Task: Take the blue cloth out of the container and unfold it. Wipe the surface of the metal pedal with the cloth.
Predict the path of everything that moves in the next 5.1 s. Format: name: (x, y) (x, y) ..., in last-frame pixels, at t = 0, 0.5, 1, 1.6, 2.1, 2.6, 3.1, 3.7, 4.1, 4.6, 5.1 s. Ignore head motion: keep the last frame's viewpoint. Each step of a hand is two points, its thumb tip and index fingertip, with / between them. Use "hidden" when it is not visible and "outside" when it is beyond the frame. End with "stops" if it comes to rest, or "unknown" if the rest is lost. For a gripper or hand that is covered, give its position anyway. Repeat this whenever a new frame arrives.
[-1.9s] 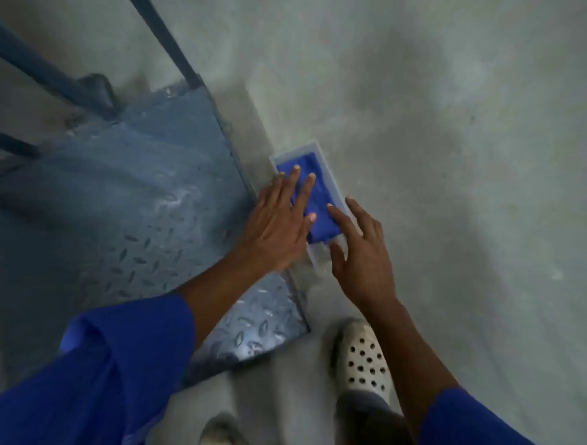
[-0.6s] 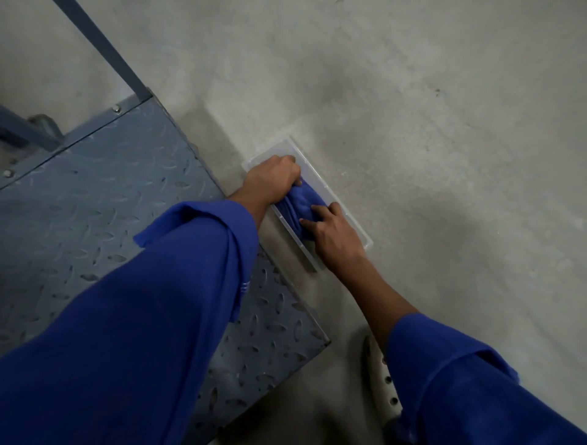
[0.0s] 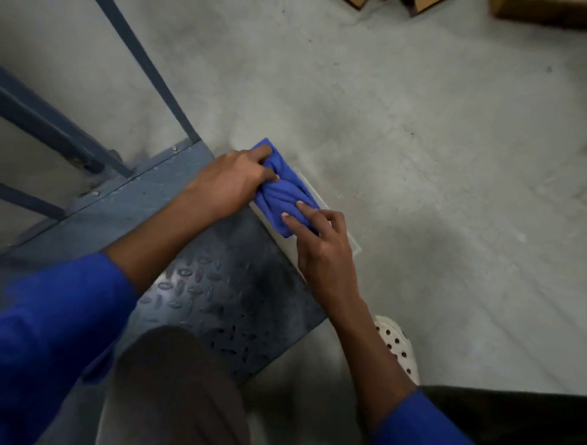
blue cloth: (282, 190) (235, 233) (230, 232) (243, 238) (246, 251) (236, 270) (239, 272) (232, 267) (209, 199) (207, 217) (190, 198)
left hand: (250, 182)/(272, 171) (207, 248)/(230, 215) (214, 214)/(205, 177) (218, 212)/(215, 202) (213, 226)/(217, 216) (188, 229)/(195, 222) (215, 252)/(198, 227) (183, 251)/(172, 227) (175, 227)/(156, 204) (151, 215)/(143, 192) (144, 214)/(125, 194)
right hand: (307, 227)/(294, 210) (251, 300)/(251, 281) (250, 283)/(251, 260) (251, 289)/(246, 256) (256, 275)/(265, 234) (228, 259)/(249, 226) (257, 261)/(262, 247) (211, 257)/(217, 224) (182, 189)/(182, 161) (177, 209)/(180, 182) (158, 190)/(157, 166)

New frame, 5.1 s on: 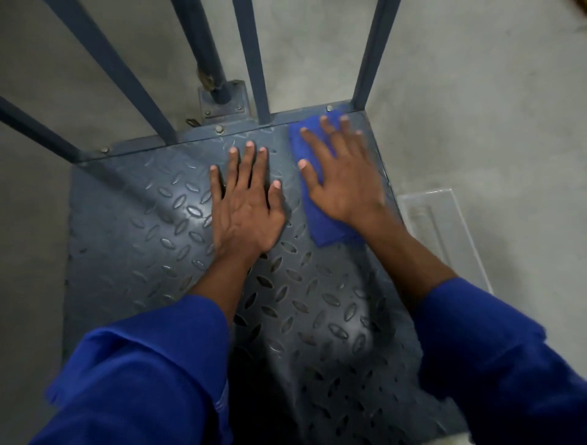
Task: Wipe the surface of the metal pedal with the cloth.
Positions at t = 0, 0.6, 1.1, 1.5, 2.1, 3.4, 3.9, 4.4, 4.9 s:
blue cloth: (328, 180) (349, 178) (335, 213) (367, 266) (361, 255) (389, 255) (376, 227) (383, 254) (388, 253)
left hand: (272, 178)/(256, 144) (274, 177)/(255, 144) (274, 177)/(257, 144) (279, 215)/(259, 180) (287, 236)/(269, 199) (282, 245)/(269, 208) (291, 288)/(274, 245) (294, 294)/(279, 251) (292, 299)/(274, 256)
right hand: (302, 156)/(308, 124) (327, 151)/(350, 121) (319, 185)/(341, 151) (357, 239)/(388, 203) (325, 232)/(322, 191) (354, 267)/(328, 229) (353, 232)/(334, 205) (349, 258)/(320, 225) (340, 244)/(326, 204)

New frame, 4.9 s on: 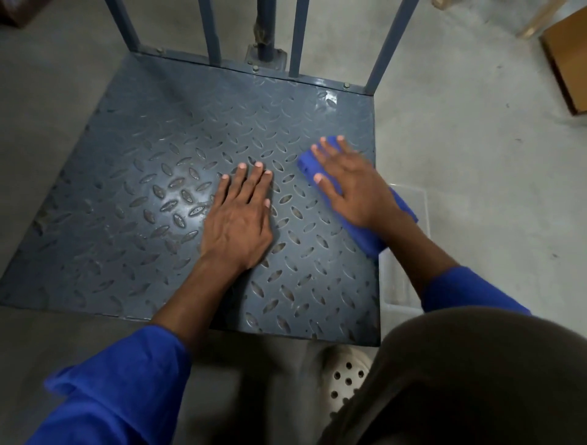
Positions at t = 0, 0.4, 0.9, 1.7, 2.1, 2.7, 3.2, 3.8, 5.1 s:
blue cloth: (356, 195) (343, 264) (344, 264) (314, 270) (332, 295) (303, 265) (308, 287) (304, 230) (297, 161)
left hand: (267, 197)/(264, 165) (265, 201)/(263, 167) (237, 241)/(234, 198) (229, 242)/(231, 200) (224, 254)/(227, 207) (203, 243)/(204, 199) (207, 236)/(205, 196) (224, 190)/(224, 156) (241, 140)/(239, 111)
right hand: (320, 171)/(319, 142) (310, 234)/(303, 207) (317, 248)/(314, 212) (289, 270)/(278, 232) (316, 290)/(304, 248) (283, 254)/(272, 216) (288, 283)/(276, 241) (283, 219)/(274, 185) (273, 152)/(266, 123)

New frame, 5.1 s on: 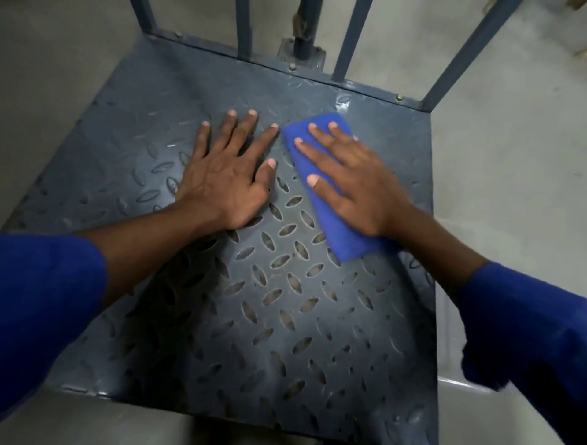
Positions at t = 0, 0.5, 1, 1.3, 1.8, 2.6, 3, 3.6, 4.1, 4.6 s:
blue cloth: (338, 187) (339, 134) (293, 117) (325, 121) (319, 132) (288, 189) (266, 252) (258, 273) (243, 343) (216, 404)
left hand: (271, 155)/(270, 117) (275, 142)/(262, 102) (250, 161)/(226, 120) (228, 179)/(209, 133) (218, 197)/(201, 148) (193, 220)/(186, 167) (171, 223)/(177, 177) (150, 234)/(165, 188) (144, 242)/(156, 193) (132, 251)/(149, 201)
right hand: (311, 174)/(303, 135) (307, 114)/(311, 82) (258, 111)/(249, 81) (289, 112)/(285, 82) (277, 126)/(274, 87) (243, 194)/(227, 147) (229, 274)/(189, 228) (222, 292)/(184, 245) (218, 374)/(162, 346) outside/(129, 427)

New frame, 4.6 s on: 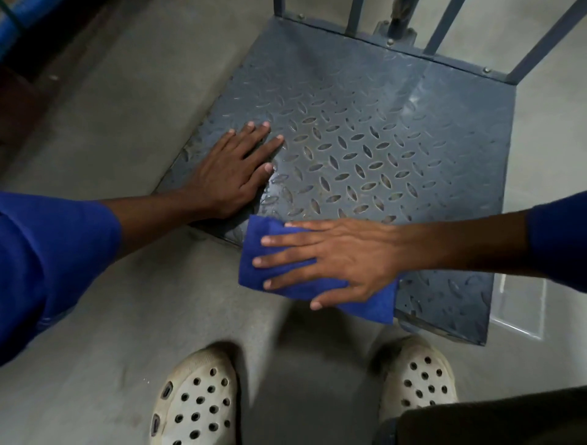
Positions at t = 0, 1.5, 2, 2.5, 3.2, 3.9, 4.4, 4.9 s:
blue cloth: (318, 268) (327, 171) (337, 162) (339, 142) (326, 72) (304, 70) (326, 70) (291, 108)
left hand: (270, 162)/(279, 133) (236, 150)/(246, 122) (248, 135)/(256, 108) (267, 110)/(275, 83) (277, 83)/(277, 55) (282, 99)/(280, 70) (274, 116)/(268, 87) (254, 164)/(247, 125)
right hand: (304, 294)/(263, 268) (294, 181)/(276, 141) (306, 172)/(291, 132) (311, 153)/(295, 116) (295, 64)/(295, 40) (286, 67)/(273, 49) (299, 60)/(296, 42) (265, 108)/(254, 86)

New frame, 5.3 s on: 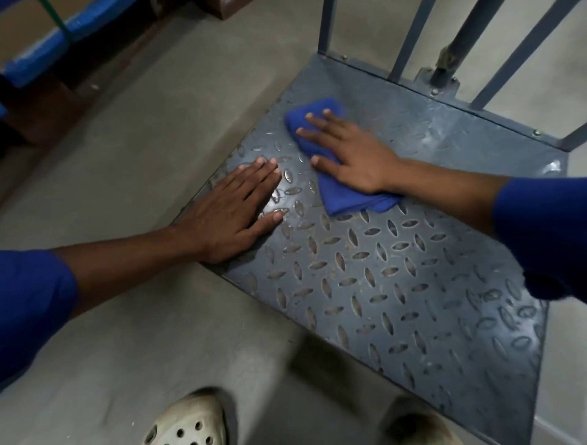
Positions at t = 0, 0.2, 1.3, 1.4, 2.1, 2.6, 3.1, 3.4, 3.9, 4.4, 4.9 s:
blue cloth: (337, 159) (342, 165) (308, 235) (297, 255) (328, 177) (345, 98) (308, 114) (322, 109) (342, 158) (340, 164) (276, 199)
left hand: (279, 210)/(277, 164) (278, 211)/(276, 164) (245, 178)/(251, 141) (245, 178)/(251, 141) (266, 172)/(262, 138) (282, 163)/(282, 124) (282, 165)/(282, 126) (282, 164)/(282, 126) (274, 143)/(281, 118) (282, 101)/(298, 89) (281, 99)/(301, 87)
right hand: (307, 159)/(299, 128) (314, 166)/(302, 136) (274, 244)/(253, 204) (267, 270)/(242, 227) (301, 173)/(288, 145) (315, 89)/(317, 69) (283, 111)/(271, 92) (296, 103)/(291, 81) (313, 154)/(304, 127) (313, 161)/(299, 133) (253, 201)/(231, 172)

